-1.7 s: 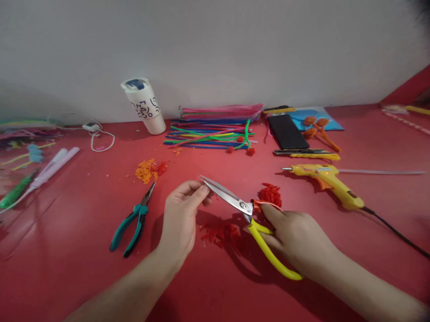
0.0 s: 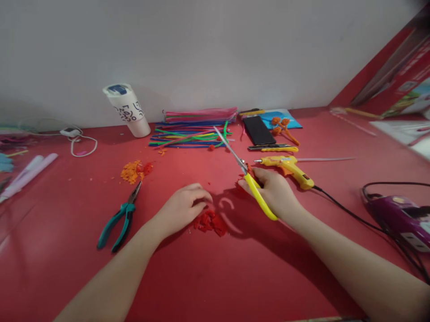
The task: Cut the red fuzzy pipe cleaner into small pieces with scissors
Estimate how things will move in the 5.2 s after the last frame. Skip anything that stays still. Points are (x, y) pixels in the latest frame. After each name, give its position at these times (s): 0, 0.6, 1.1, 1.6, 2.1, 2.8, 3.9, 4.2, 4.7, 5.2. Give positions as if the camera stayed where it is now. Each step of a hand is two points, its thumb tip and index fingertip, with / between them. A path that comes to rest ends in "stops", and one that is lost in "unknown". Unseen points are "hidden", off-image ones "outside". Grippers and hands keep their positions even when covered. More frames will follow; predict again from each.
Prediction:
yellow and orange handled scissors: (245, 171) (237, 186) (232, 191) (247, 172) (234, 186) (239, 184) (228, 198) stops
small red pipe cleaner piece: hidden hidden (222, 207) (223, 206) (224, 204) (226, 202) (189, 175) stops
left hand: (202, 201)/(212, 205) (197, 210)/(199, 212) (218, 212)/(221, 214) (207, 193)/(207, 201) (221, 205)/(223, 209) (228, 206)/(225, 206) (194, 179)/(194, 179) stops
right hand: (243, 183)/(255, 188) (234, 197)/(243, 199) (230, 211)/(231, 212) (236, 193)/(242, 200) (231, 204)/(234, 206) (229, 202)/(232, 204) (231, 208)/(241, 206) (231, 208)/(241, 206) (230, 209)/(242, 209) (229, 211)/(243, 212)

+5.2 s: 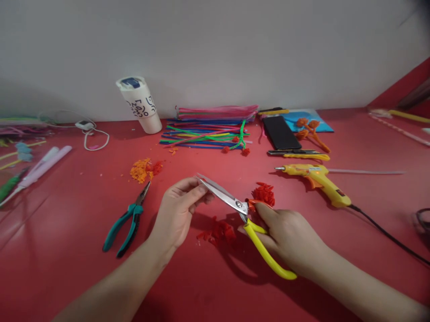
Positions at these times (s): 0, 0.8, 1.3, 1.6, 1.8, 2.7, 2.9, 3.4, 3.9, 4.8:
yellow and orange handled scissors: (243, 210) (267, 192) (257, 201) (252, 206) (243, 205) (243, 209) (242, 209) (243, 208) (252, 202) (255, 205)
small red pipe cleaner piece: (201, 182) (242, 220) (242, 221) (224, 197) (208, 188) (200, 181) (200, 181) (200, 181) (224, 196) (226, 199)
left hand: (207, 186)/(207, 185) (242, 221)/(243, 226) (240, 227)/(243, 231) (226, 206)/(224, 205) (209, 192)/(209, 191) (204, 187)/(202, 187) (203, 187)/(202, 186) (203, 187)/(204, 186) (226, 202)/(226, 205) (228, 205)/(227, 205)
right hand: (245, 226)/(261, 228) (246, 214)/(246, 216) (247, 221)/(256, 225) (245, 223)/(265, 223) (243, 224)/(259, 220) (244, 223)/(259, 221) (244, 222)/(260, 222) (245, 222)/(262, 223) (249, 217)/(258, 222) (246, 223)/(266, 224)

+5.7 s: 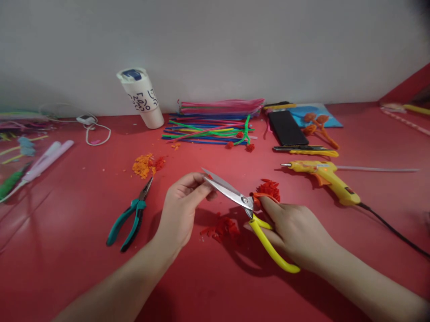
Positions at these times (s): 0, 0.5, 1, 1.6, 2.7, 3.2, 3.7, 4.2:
yellow and orange handled scissors: (248, 205) (248, 205) (253, 200) (270, 194) (267, 198) (279, 174) (275, 180) (281, 182)
small red pipe cleaner piece: (208, 178) (207, 177) (217, 182) (251, 218) (250, 220) hidden hidden hidden
left hand: (212, 184)/(213, 185) (211, 183)/(212, 184) (217, 186)/(218, 188) (244, 223)/(247, 231) (248, 222)/(250, 227) (215, 192)/(216, 190) (216, 213)/(216, 216) (225, 205)/(225, 209)
right hand: (249, 221)/(263, 217) (247, 224)/(264, 219) (254, 217)/(270, 219) (257, 218)/(263, 222) (257, 220)/(263, 226) (279, 187)/(290, 195) (276, 191)/(295, 199) (267, 201)/(271, 207)

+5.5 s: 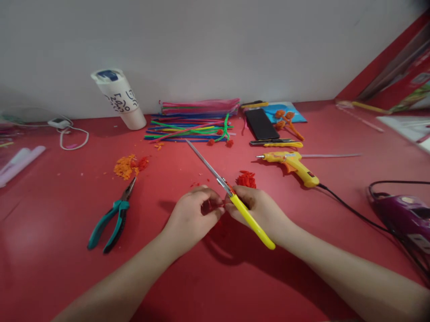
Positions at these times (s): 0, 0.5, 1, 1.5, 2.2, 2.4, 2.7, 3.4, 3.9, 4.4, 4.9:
yellow and orange handled scissors: (230, 192) (234, 189) (225, 195) (225, 195) (225, 194) (225, 193) (232, 184) (239, 179) (236, 184) (230, 194) (230, 195)
small red pipe cleaner piece: (224, 205) (201, 181) (184, 173) (184, 172) (183, 170) (185, 171) (206, 183) (222, 201) (212, 191) (190, 173) (187, 172)
left hand: (220, 209)/(223, 209) (204, 185)/(199, 184) (189, 178)/(188, 177) (189, 177)/(188, 177) (188, 176)/(188, 175) (191, 178)/(191, 178) (206, 187)/(207, 189) (223, 204)/(223, 205) (215, 197)/(214, 198) (195, 180)/(194, 178) (191, 178)/(189, 175)
right hand: (228, 210)/(234, 211) (229, 203)/(244, 202) (227, 207)/(238, 202) (225, 207)/(238, 203) (226, 207)/(241, 207) (226, 206)/(242, 205) (227, 197)/(234, 205) (225, 198)/(228, 200) (226, 202)/(239, 203) (228, 206)/(241, 204) (229, 207)/(245, 206)

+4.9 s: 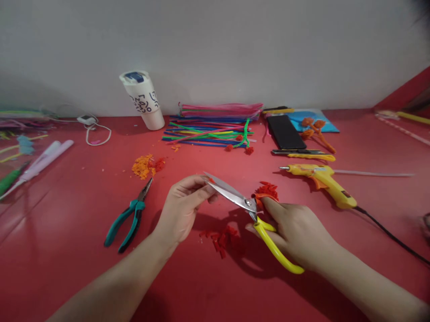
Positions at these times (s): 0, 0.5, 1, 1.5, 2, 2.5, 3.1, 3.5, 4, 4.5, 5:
yellow and orange handled scissors: (251, 207) (253, 209) (260, 200) (262, 200) (259, 197) (254, 199) (247, 207) stops
small red pipe cleaner piece: (210, 181) (208, 181) (226, 193) (244, 219) (245, 216) (222, 189) (207, 177) (207, 179) (205, 176) stops
left hand: (214, 187)/(213, 184) (213, 188)/(213, 185) (227, 200)/(226, 200) (242, 223)/(244, 231) (239, 223)/(240, 225) (224, 195)/(221, 196) (209, 185)/(207, 182) stops
right hand: (251, 222)/(268, 222) (253, 221)/(267, 221) (250, 215)/(261, 219) (250, 219)/(257, 223) (251, 218)/(260, 224) (254, 215)/(271, 216) (248, 222)/(261, 220) (250, 221)/(267, 222) (251, 219)/(266, 222) (252, 220)/(267, 222) (250, 217)/(270, 224)

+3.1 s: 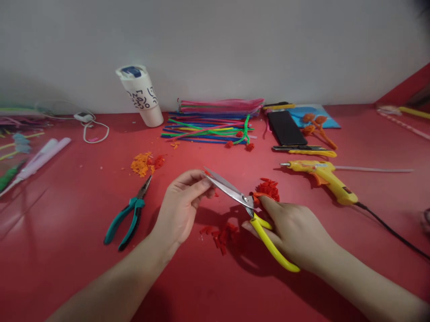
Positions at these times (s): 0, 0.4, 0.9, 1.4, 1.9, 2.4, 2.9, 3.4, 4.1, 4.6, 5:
yellow and orange handled scissors: (248, 204) (250, 204) (249, 204) (249, 203) (249, 202) (264, 189) (264, 199) (248, 200) (244, 204) stops
small red pipe cleaner piece: (207, 174) (207, 176) (205, 173) (205, 172) (206, 172) (242, 209) (246, 214) (215, 182) (203, 176) stops
left hand: (209, 182)/(208, 179) (209, 182)/(209, 178) (208, 181)/(208, 178) (208, 182)/(207, 180) (208, 182)/(207, 180) (235, 213)/(239, 219) (244, 219)/(245, 220) (215, 186)/(214, 186) (205, 181)/(206, 181) stops
right hand: (249, 218)/(262, 216) (251, 218)/(268, 219) (252, 216)/(267, 219) (253, 217)/(268, 219) (251, 214)/(271, 220) (249, 209)/(252, 212) (251, 217)/(254, 220) (248, 219)/(265, 216) (245, 221)/(261, 220) stops

